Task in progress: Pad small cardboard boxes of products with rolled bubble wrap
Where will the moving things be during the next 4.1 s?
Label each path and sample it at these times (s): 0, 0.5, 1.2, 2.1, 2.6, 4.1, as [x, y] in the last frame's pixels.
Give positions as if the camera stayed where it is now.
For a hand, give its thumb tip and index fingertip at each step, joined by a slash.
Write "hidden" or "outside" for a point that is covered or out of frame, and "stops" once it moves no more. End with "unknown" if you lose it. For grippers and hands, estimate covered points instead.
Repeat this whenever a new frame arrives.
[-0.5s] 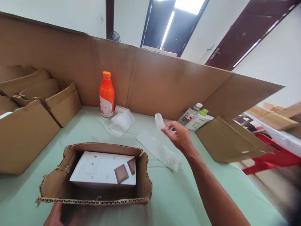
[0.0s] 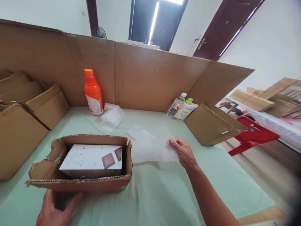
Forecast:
bubble wrap strip: [153, 151] [158, 163] [158, 181] [143, 213] [149, 223] [169, 178]
right hand: [170, 140]/[173, 146] [176, 166]/[178, 171] [181, 173]/[174, 163] [161, 225]/outside [154, 199]/[150, 193] [174, 186]/[167, 176]

